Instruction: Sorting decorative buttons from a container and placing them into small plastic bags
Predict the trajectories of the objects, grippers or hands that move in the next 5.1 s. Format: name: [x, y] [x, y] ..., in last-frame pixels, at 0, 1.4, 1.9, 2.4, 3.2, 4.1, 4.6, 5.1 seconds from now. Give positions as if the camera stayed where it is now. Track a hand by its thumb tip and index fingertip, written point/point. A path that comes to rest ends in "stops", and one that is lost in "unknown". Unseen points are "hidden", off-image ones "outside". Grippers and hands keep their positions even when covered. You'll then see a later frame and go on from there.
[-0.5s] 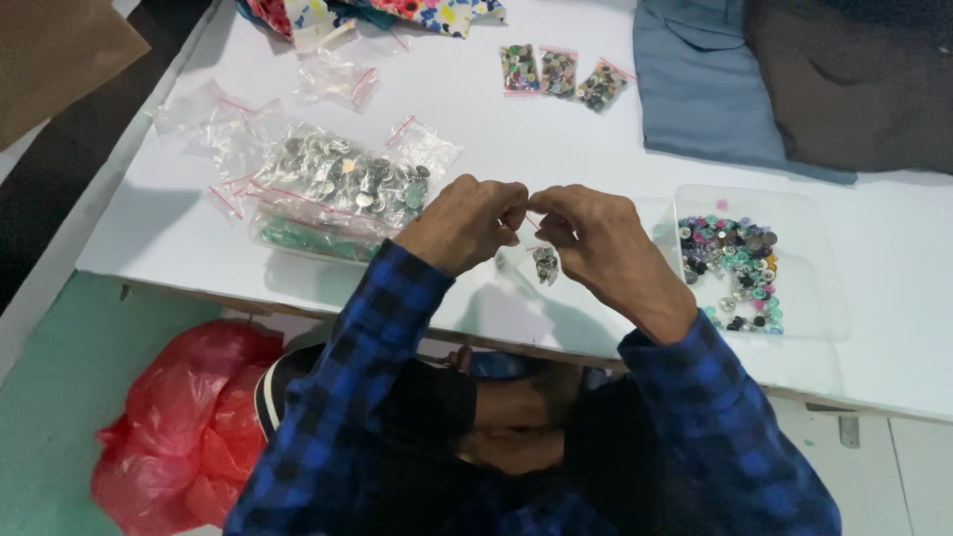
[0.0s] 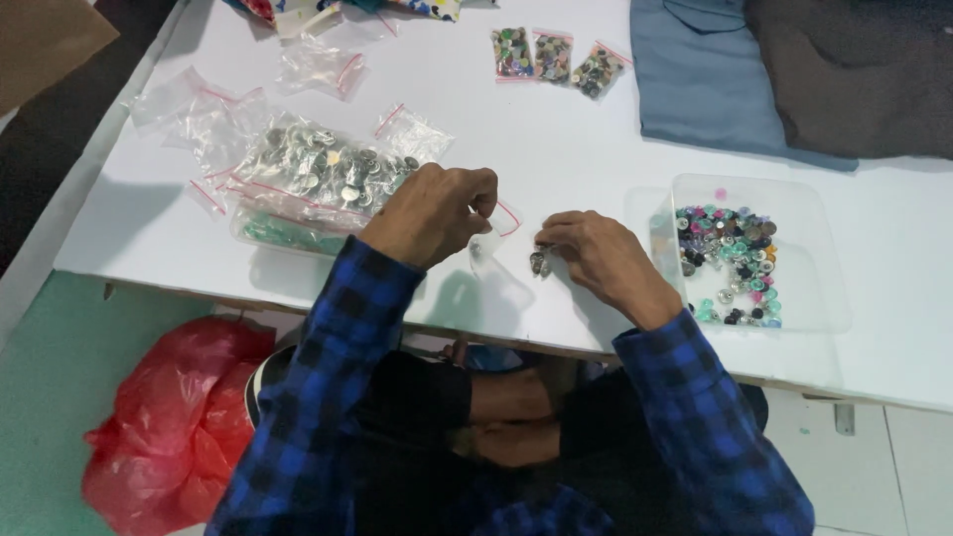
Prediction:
small clear zip bag with red seal: [493, 238] [494, 236] [500, 233] [494, 232] [498, 236] [498, 234] [504, 237] [523, 241]
small bunch of silver buttons: [541, 266] [541, 266] [541, 266] [541, 266] [541, 266] [555, 224] hidden hidden
pinch of silver buttons: hidden hidden [540, 243] [535, 239] [517, 216] hidden hidden hidden
left hand: [480, 227]/[479, 216] [478, 223]/[481, 214] [484, 222]/[489, 214] [477, 220]/[480, 211] [496, 224]/[491, 217] [487, 218]/[488, 211] [492, 218]/[494, 212] [535, 211]/[514, 198]
right hand: [556, 245]/[537, 244] [550, 253]/[529, 250] [556, 239]/[539, 234] [547, 238]/[531, 235] [527, 216]/[511, 206] [549, 233]/[554, 213] [517, 221]/[526, 166] [548, 234]/[564, 151]

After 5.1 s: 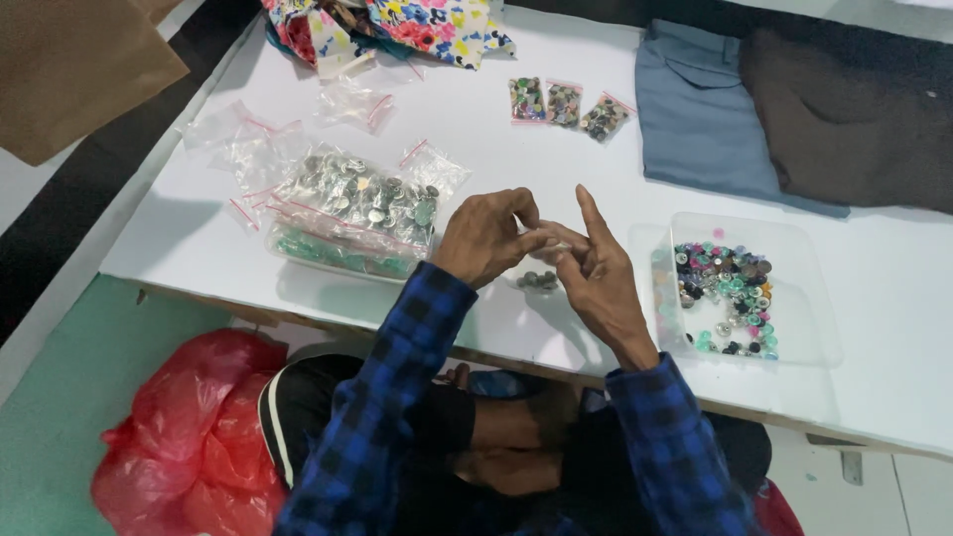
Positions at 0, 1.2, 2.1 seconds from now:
small clear zip bag with red seal: [539, 265] [548, 237] [448, 236]
left hand: [551, 238]/[532, 226] [520, 222]/[516, 223] [426, 261]/[401, 254]
right hand: [562, 260]/[580, 186] [558, 240]/[571, 222] [474, 201]/[476, 195]

